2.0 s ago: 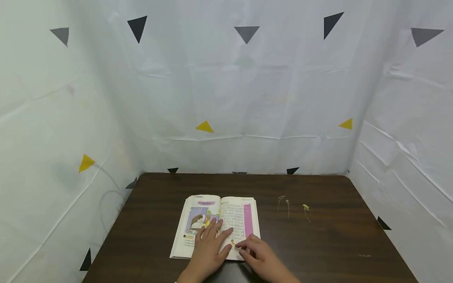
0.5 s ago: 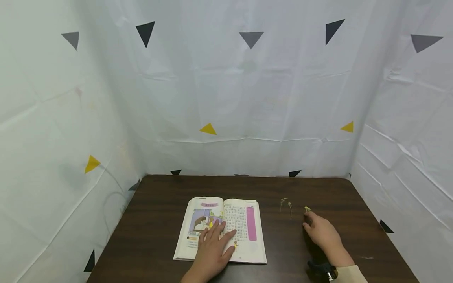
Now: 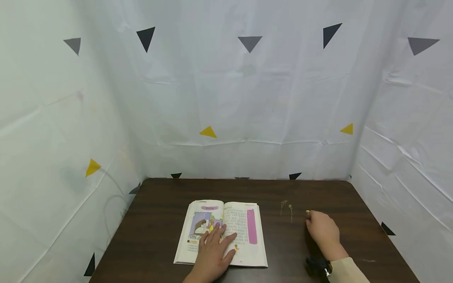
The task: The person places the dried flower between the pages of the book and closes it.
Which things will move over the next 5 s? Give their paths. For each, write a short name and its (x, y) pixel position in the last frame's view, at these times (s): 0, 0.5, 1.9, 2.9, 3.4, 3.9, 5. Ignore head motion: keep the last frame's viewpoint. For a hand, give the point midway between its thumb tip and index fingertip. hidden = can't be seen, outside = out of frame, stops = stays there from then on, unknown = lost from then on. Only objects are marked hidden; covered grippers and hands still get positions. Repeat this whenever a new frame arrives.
dried flower with large yellow head: (308, 213) (305, 213) (302, 213) (263, 214) (244, 218) (235, 216) (229, 219)
right hand: (305, 216) (308, 217) (306, 219) (267, 218) (248, 223) (240, 220) (235, 222)

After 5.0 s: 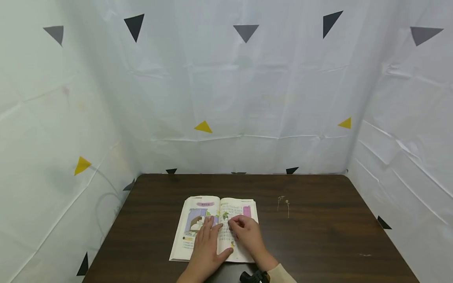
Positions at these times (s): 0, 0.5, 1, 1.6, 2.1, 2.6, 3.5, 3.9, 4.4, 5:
right hand: (231, 218) (228, 220) (230, 227) (254, 242) (254, 242) (254, 238) (237, 239) (230, 245) (224, 250) (222, 252)

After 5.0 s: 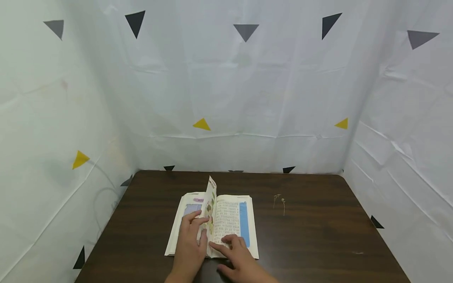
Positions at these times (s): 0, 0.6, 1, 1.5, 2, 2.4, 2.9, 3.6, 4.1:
left hand: (210, 220) (192, 227) (226, 234) (230, 234) stops
right hand: (217, 249) (238, 236) (243, 233) (244, 234) (246, 234) (264, 220) (275, 200) stops

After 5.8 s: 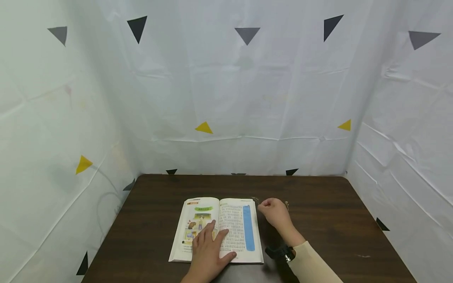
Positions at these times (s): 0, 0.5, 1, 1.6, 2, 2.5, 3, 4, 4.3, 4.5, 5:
thin curved dried flower: (257, 200) (239, 205) (228, 206) (223, 210) (224, 209) (222, 210) stops
right hand: (261, 205) (243, 211) (231, 213) (227, 214) (227, 215) (224, 216) (228, 222) (252, 242) (251, 237) (254, 236) (247, 234)

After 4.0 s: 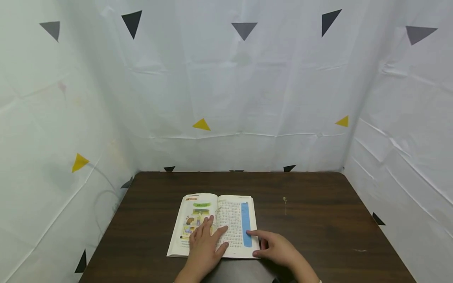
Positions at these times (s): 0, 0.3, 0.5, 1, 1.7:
left hand: (229, 231) (229, 231) (229, 231) (229, 230) (224, 223)
right hand: (250, 238) (250, 233) (252, 232) (245, 231) (233, 238)

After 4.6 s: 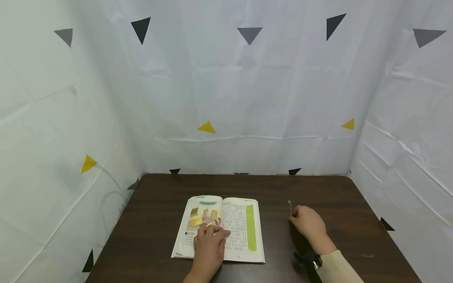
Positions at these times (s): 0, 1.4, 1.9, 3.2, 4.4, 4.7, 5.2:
straight dried flower with small bud: (291, 207) (281, 207) (278, 206) (235, 211) (222, 222) stops
left hand: (229, 232) (230, 232) (230, 233) (227, 229) (201, 224) (189, 229) (187, 228)
right hand: (291, 215) (286, 213) (285, 215) (234, 217) (227, 222) (225, 224) (223, 225)

